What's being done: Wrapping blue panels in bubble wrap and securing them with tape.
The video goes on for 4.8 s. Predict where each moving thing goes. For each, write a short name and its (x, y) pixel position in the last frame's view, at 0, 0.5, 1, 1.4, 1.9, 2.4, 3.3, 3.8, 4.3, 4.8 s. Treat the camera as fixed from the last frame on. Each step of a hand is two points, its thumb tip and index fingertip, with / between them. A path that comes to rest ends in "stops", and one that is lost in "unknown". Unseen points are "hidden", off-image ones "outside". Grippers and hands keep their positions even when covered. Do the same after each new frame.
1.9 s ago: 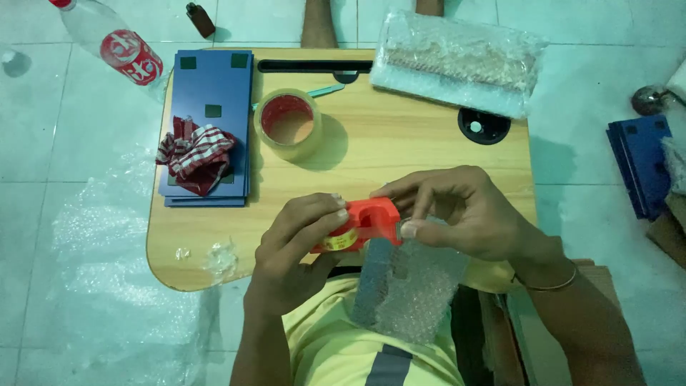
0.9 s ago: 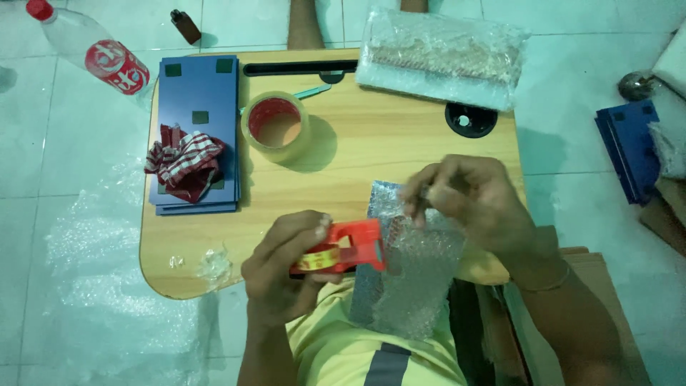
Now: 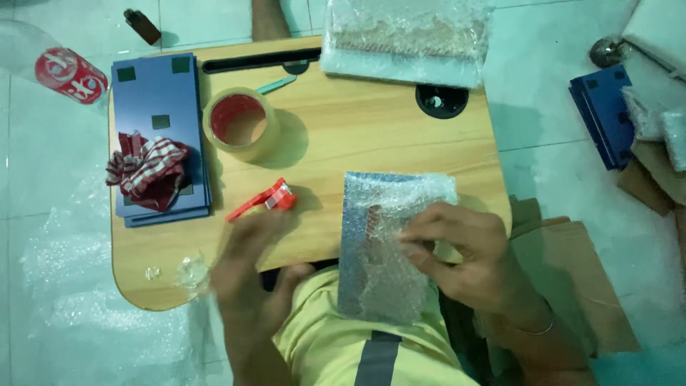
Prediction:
left hand: (319, 265)/(290, 222) (380, 278)/(378, 271) (362, 279)/(369, 236) (399, 287)/(399, 220) (395, 284)/(401, 215) (389, 279)/(399, 218) (401, 294)/(394, 256) (387, 226)/(396, 209) (392, 214)/(396, 217) (406, 257)/(398, 220)
right hand: (404, 255)/(401, 239) (397, 295)/(388, 273) (408, 239)/(416, 177) (416, 226)/(422, 210) (413, 225)/(413, 200) (409, 223)/(401, 195) (406, 224)/(404, 196) (411, 226)/(401, 196) (404, 222)/(408, 200) (411, 228)/(416, 203)

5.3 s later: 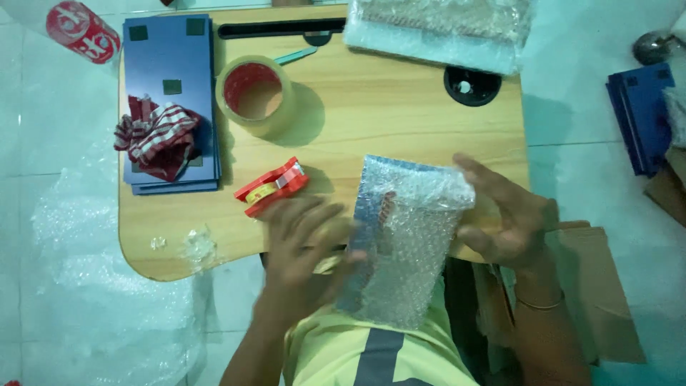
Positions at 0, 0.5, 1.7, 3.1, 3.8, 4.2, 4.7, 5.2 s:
red tape dispenser: (272, 187) (273, 191) (311, 184) (309, 196) (301, 205) (303, 205) (301, 207) (280, 201)
bubble-wrapped blue panel: (401, 241) (387, 260) stops
left hand: (366, 251)/(357, 222) (275, 215)/(251, 183) (314, 202)/(303, 171) (313, 214)/(290, 185) (307, 221)/(287, 188) (309, 222)/(286, 191) (307, 221)/(283, 196) (276, 227)/(250, 185)
right hand: (454, 233)/(462, 172) (451, 214)/(469, 163) (332, 186)/(353, 183) (363, 186)/(371, 184) (356, 188)/(365, 191) (355, 188)/(364, 192) (360, 153)/(360, 165) (445, 166)/(441, 153)

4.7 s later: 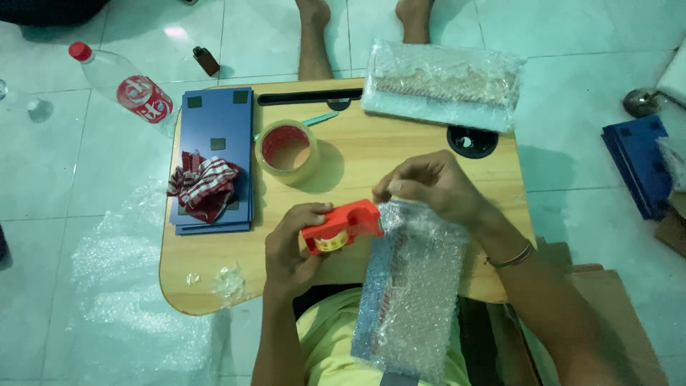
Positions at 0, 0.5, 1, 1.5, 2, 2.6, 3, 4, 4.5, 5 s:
red tape dispenser: (342, 227) (318, 224) (315, 217) stops
bubble-wrapped blue panel: (412, 289) (412, 289) (412, 289) (412, 289) (403, 277) (399, 275) stops
left hand: (340, 245)/(322, 220) (308, 252)/(291, 210) (425, 275)/(425, 249) (428, 297)/(427, 289) (459, 322)/(465, 265) (448, 279)/(448, 236) (443, 278)/(446, 241) (450, 284)/(450, 233) (451, 280)/(452, 235) (449, 289)/(445, 240)
right hand: (391, 187)/(391, 197) (466, 201)/(463, 189) (435, 280)/(428, 272) (442, 301)/(433, 292) (450, 248)/(450, 209) (444, 241)/(448, 209) (445, 240)/(456, 201) (445, 246)/(455, 205) (443, 245)/(455, 215) (440, 247)/(445, 218)

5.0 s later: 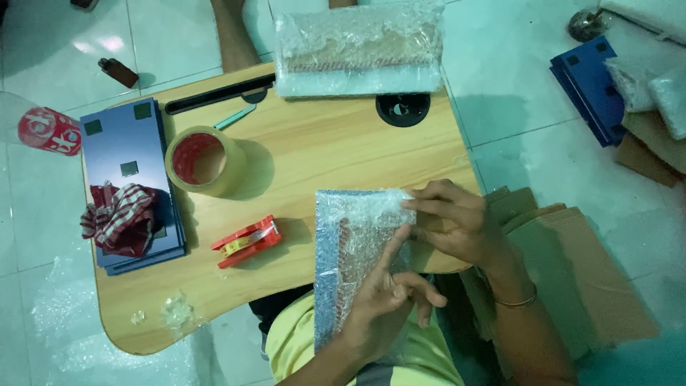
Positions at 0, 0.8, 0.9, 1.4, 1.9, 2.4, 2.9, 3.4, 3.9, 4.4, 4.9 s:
bubble-wrapped blue panel: (363, 273) (362, 272) (364, 272) (365, 273) (364, 276) (363, 275) (365, 274) (364, 274) (361, 273) (344, 262) (329, 273)
left hand: (408, 285)/(410, 225) (401, 296)/(398, 267) (389, 269)/(393, 248) (398, 217)/(408, 214) (401, 222)/(407, 227) (398, 226)/(402, 231) (415, 274)/(401, 229) (388, 310)/(382, 276) (300, 356)/(304, 345) (286, 311)/(296, 318) (278, 304)/(290, 310)
right hand: (404, 234)/(403, 204) (403, 234)/(400, 210) (406, 231)/(402, 207) (410, 218)/(408, 209) (401, 229)/(401, 210) (401, 231)/(401, 211) (409, 238)/(400, 207) (403, 247)/(400, 209) (411, 231)/(409, 206) (429, 233)/(440, 188) (358, 283)/(349, 245)

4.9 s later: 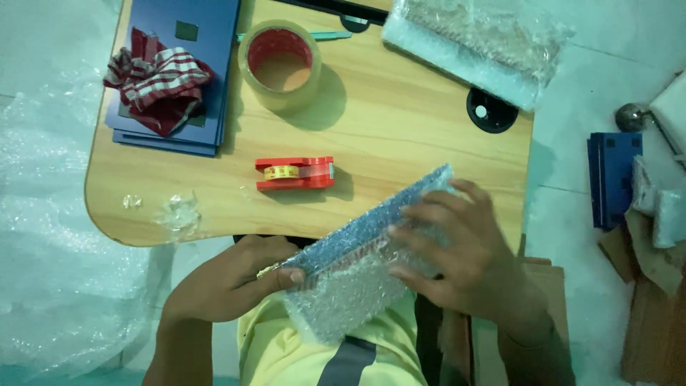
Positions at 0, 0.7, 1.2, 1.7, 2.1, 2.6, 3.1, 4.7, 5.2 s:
bubble-wrapped blue panel: (372, 255) (381, 260) (389, 269) (447, 233) (444, 203) (439, 197) (468, 121) (474, 5) (474, 5)
left hand: (295, 276)/(298, 283) (308, 268)/(311, 276) (309, 273)/(314, 280) (378, 253)/(373, 230) (388, 246)/(362, 172) (397, 270)/(381, 173) (402, 185)/(393, 93) outside outside
right hand: (390, 270)/(394, 228) (394, 257)/(400, 248) (433, 246)/(432, 184) (485, 200)/(495, 180) (496, 177)/(501, 164) (502, 155)/(506, 148) outside/(620, 72) unknown

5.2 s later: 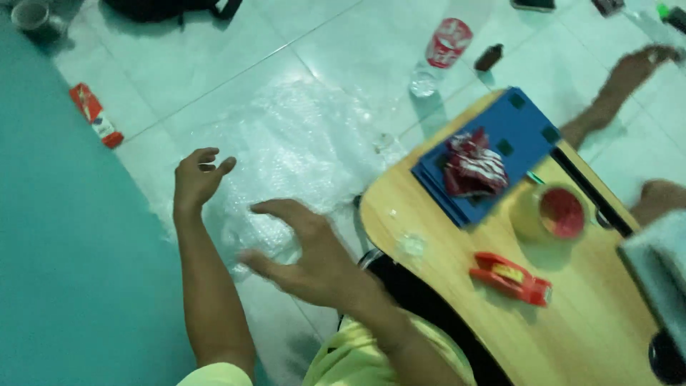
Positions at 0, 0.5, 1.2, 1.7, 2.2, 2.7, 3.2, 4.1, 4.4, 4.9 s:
clear bubble wrap sheet: (295, 166) (295, 166) (298, 149) (297, 150) (293, 147) (293, 143) (301, 136) (525, 32) outside outside
left hand: (234, 158)/(216, 151) (240, 143)/(213, 113) (230, 115)/(218, 114) (226, 118)/(210, 108) (254, 197)/(240, 193) (232, 168)/(242, 157) (253, 188)/(231, 174) (241, 191)/(226, 180) (234, 167)/(207, 164) (568, 182)/(559, 98)
right hand: (255, 252)/(265, 205) (287, 210)/(300, 212) (298, 211)/(306, 207) (308, 205)/(311, 206) (316, 189)/(321, 188) (319, 193)/(324, 190) (322, 147)/(323, 131) (425, 63)/(416, 48) (555, 87)/(553, 75) outside

